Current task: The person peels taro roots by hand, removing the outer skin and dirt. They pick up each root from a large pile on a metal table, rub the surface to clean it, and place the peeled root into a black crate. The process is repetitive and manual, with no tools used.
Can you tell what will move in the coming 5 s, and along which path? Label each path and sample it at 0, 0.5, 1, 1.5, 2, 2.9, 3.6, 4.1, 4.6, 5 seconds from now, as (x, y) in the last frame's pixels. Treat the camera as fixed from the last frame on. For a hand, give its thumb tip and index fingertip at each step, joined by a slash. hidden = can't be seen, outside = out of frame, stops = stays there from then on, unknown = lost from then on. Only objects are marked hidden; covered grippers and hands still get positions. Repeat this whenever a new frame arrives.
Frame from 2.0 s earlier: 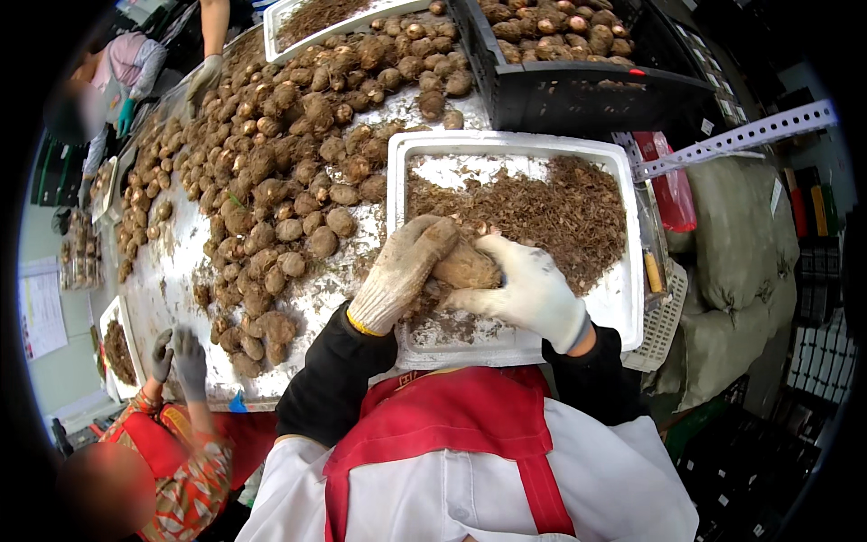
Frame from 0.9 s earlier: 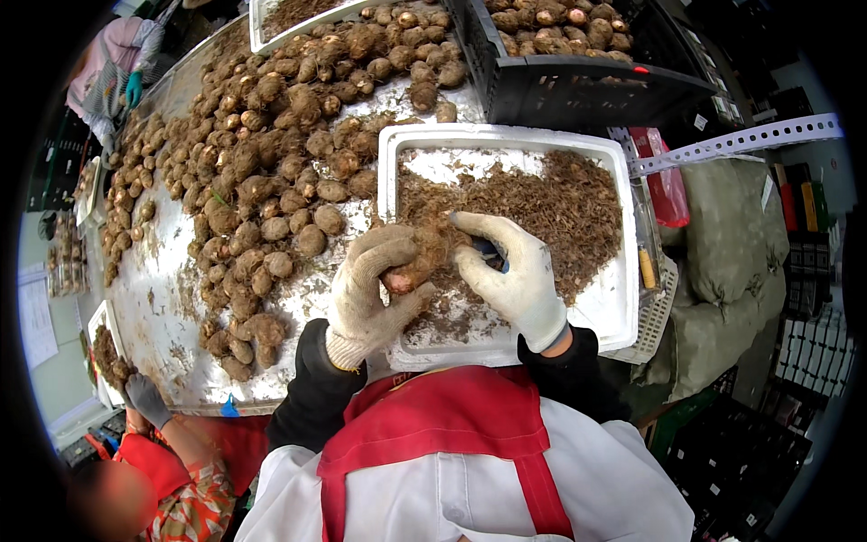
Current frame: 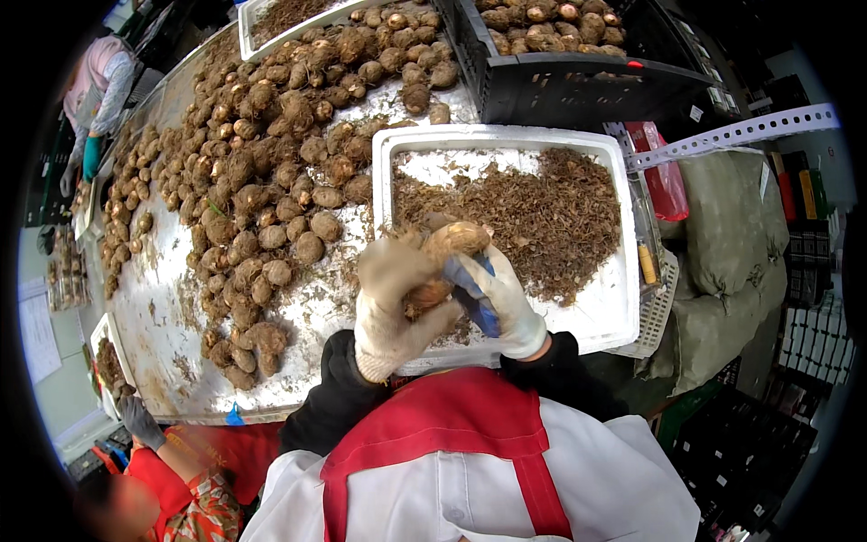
large oval taro root: (452, 248) (449, 295) (418, 263) (172, 253) (155, 259) stops
hairy brown taro root: hidden hidden hidden hidden hidden (404, 213) (417, 296) (425, 329) (441, 233) (435, 172)
small blue knife: (474, 298) (479, 303) (448, 219) (477, 243) (458, 265) hidden hidden hidden hidden hidden
left hand: (437, 301)/(419, 263) (414, 258)/(428, 258) (377, 238)/(419, 241) (159, 246)/(163, 245) (283, 118)/(286, 115) (384, 216)/(383, 190) (456, 300)/(459, 303) (448, 348)/(434, 350) (441, 188)/(441, 230) (412, 112)/(419, 125)
right hand: (459, 256)/(442, 226) (438, 294)/(426, 273) (455, 234)/(451, 210) (482, 254)/(477, 239) (468, 280)/(463, 265) (414, 246)/(427, 185) (416, 342)/(392, 302) (435, 333)/(405, 321) (431, 288)/(415, 242) (454, 197)/(457, 166)

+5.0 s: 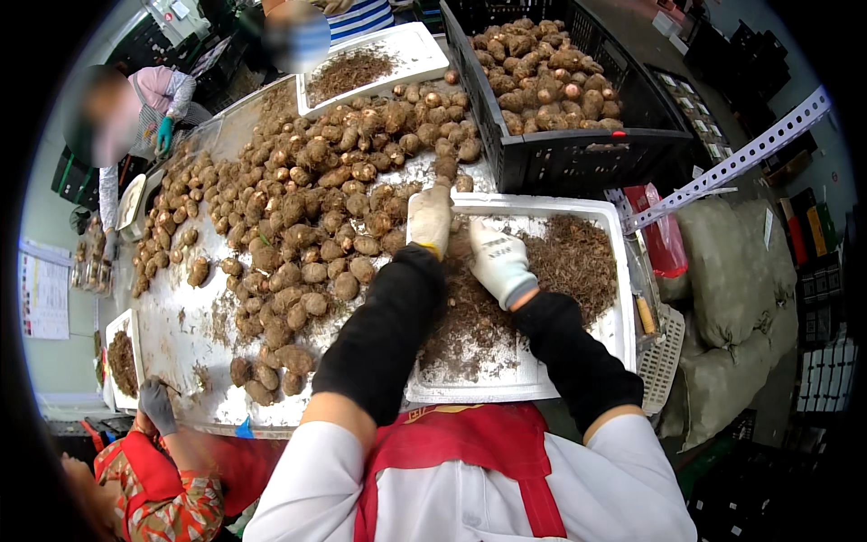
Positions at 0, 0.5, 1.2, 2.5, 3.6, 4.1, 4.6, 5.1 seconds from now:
hairy brown taro root: (458, 233) (480, 263) (507, 260) (462, 274) (470, 285) (481, 292) (477, 314) (475, 313)
small blue knife: hidden hidden (520, 330) (510, 275) (518, 284) (489, 283) (475, 291) (480, 285)
left hand: (442, 181)/(447, 193) (469, 262)/(454, 251) (463, 286)/(456, 263) (450, 290)/(458, 262) (432, 267)/(456, 273) (443, 281)/(453, 274) (439, 306)/(445, 313) (432, 294)/(444, 296)
right hand: (472, 255)/(476, 229) (469, 291)/(473, 263) (493, 303)/(489, 275) (482, 290)/(483, 266) (513, 292)/(510, 263) (472, 320)/(482, 272) (476, 339)/(475, 290) (483, 335)/(478, 288)

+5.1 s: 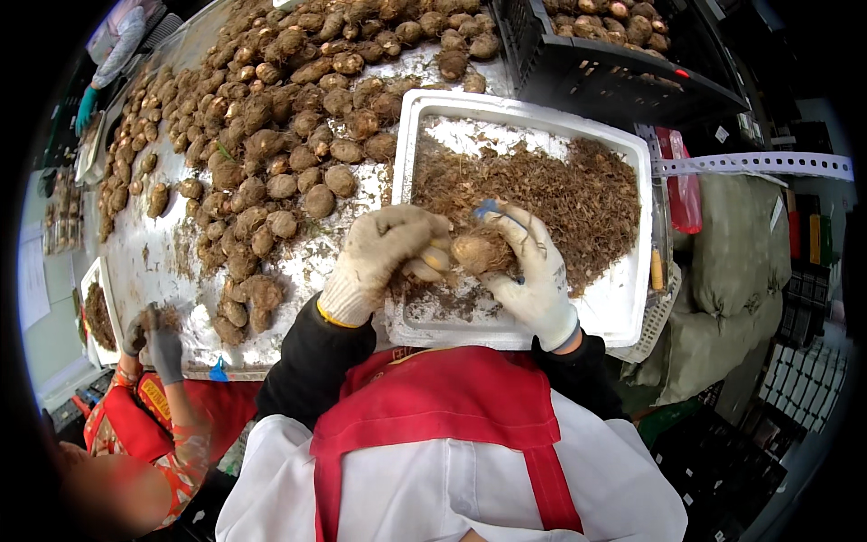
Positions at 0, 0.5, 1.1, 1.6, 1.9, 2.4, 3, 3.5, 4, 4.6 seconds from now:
hairy brown taro root: (481, 251) (442, 243) (179, 203) (136, 207) stops
hairy brown taro root: (362, 123) (362, 123) (362, 123) (362, 123) (369, 135) (445, 213) (439, 321) (454, 243) (480, 244) (480, 253)
small blue knife: (488, 213) (453, 221) (516, 225) hidden hidden hidden hidden hidden hidden hidden
left hand: (427, 224)/(441, 224) (450, 238)/(458, 237) (162, 202)/(165, 193) (368, 130)/(349, 104) (365, 122)/(361, 112) (462, 200)/(463, 176) (507, 262)/(519, 281) (425, 156)/(445, 171) (473, 236)/(458, 231) (473, 244)/(475, 226)
right hand: (486, 274)/(486, 217) (461, 242)/(459, 217) (521, 226)/(520, 213) (481, 254)/(475, 237) (473, 247)/(480, 211) (440, 241)/(461, 190) (434, 349)/(421, 268) (443, 256)/(464, 225) (477, 266)/(495, 226) (477, 273)/(493, 233)

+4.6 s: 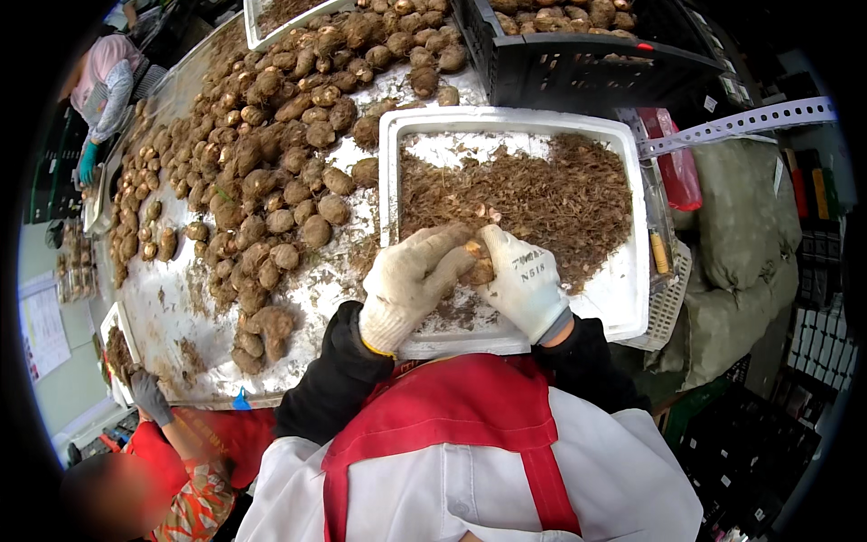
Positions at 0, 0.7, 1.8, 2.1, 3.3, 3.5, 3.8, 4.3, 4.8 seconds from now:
hairy brown taro root: (473, 262) (465, 260) (446, 265) (441, 253) (452, 273) (458, 292) (461, 291) (455, 284) (445, 275)
small blue knife: hidden hidden (507, 221) (486, 249) (488, 280) (494, 291) (504, 295) (499, 292) (483, 256)
left hand: (461, 254)/(462, 236) (438, 258)/(438, 251) (430, 287)/(432, 235) (429, 280)/(419, 223) (438, 277)/(431, 252) (436, 273)/(435, 261) (424, 266)/(425, 259) (401, 240)/(419, 248) (409, 251)/(460, 254)
right hand: (473, 281)/(483, 241) (461, 278)/(477, 245) (508, 213)/(494, 216) (460, 280)/(470, 212) (455, 305)/(446, 250) (462, 317)/(446, 266) (476, 305)/(447, 273) (462, 297)/(448, 248) (469, 235)/(459, 224)

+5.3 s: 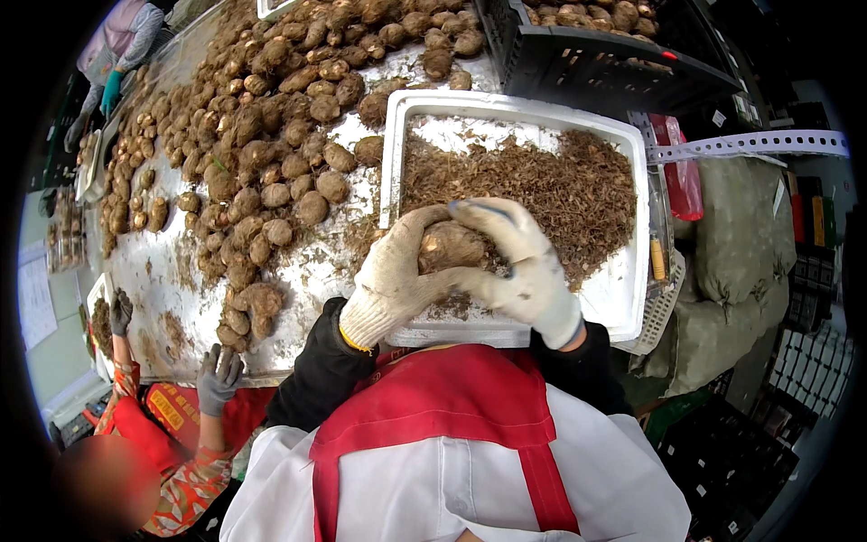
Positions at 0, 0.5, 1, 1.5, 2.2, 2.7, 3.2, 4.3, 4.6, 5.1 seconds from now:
hairy brown taro root: (450, 249) (439, 254) (436, 255) (433, 248) (398, 262) (187, 239) (126, 248) stops
pink-tipped taro root: hidden hidden hidden hidden hidden hidden hidden (408, 237) (428, 257) (464, 230)
small blue knife: (474, 207) (498, 223) (499, 226) (500, 212) (446, 261) (493, 251) (476, 264) hidden hidden hidden
left hand: (460, 272)/(439, 210) (457, 284)/(431, 231) (447, 285)/(431, 223) (444, 284)/(406, 189) (427, 282)/(420, 209) (179, 233)/(180, 229) (250, 150)/(252, 132) (411, 236)/(406, 214) (418, 246)/(422, 216) (466, 183)/(473, 160)
right hand: (458, 272)/(462, 214) (493, 217)/(494, 218) (492, 221)/(488, 211) (498, 210)/(490, 218) (447, 248)/(451, 239) (496, 248)/(491, 237) (482, 266)/(474, 252) (411, 256)/(415, 202) (425, 283)/(422, 240) (446, 259)/(437, 245)

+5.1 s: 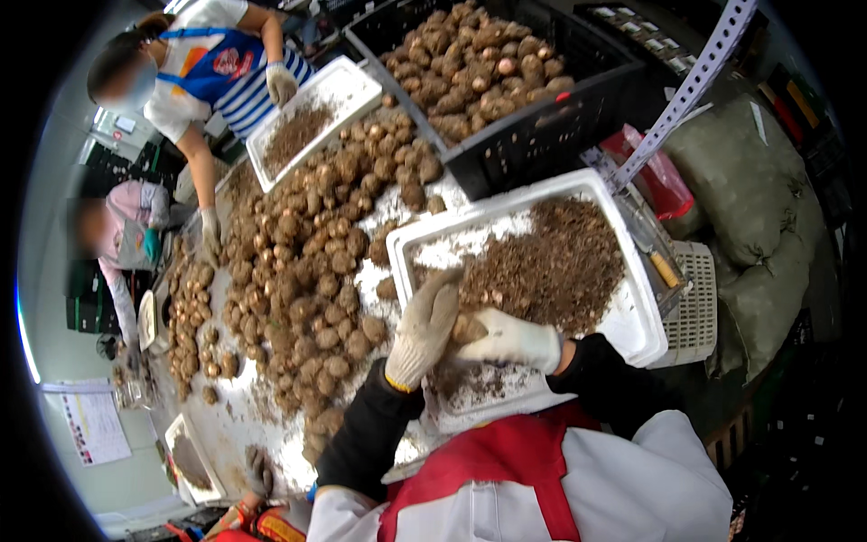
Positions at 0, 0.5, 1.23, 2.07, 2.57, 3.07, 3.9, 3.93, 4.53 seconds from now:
pink-tipped taro root: (465, 329) (477, 322) (454, 333) (448, 347) (434, 340) (448, 332) (454, 348) (453, 347) (441, 358)
small blue knife: hidden (505, 358) hidden hidden (443, 328) (476, 318) (489, 311) (489, 313) (473, 339)
left hand: (450, 295)/(454, 273) (454, 319)/(459, 309) (448, 329)/(443, 328) (440, 333)/(446, 323) (434, 338)/(427, 323) (453, 344)/(429, 317) (462, 370)/(426, 328) (461, 369)/(424, 327) (452, 375)/(433, 339)
right hand: (458, 356)/(451, 347) (471, 347)/(453, 340) (460, 346)/(466, 328) (472, 320)/(478, 310) (451, 331)/(442, 314) (465, 331)/(459, 301) (479, 306)/(478, 310) (483, 306)/(483, 310) (460, 347)/(452, 327)

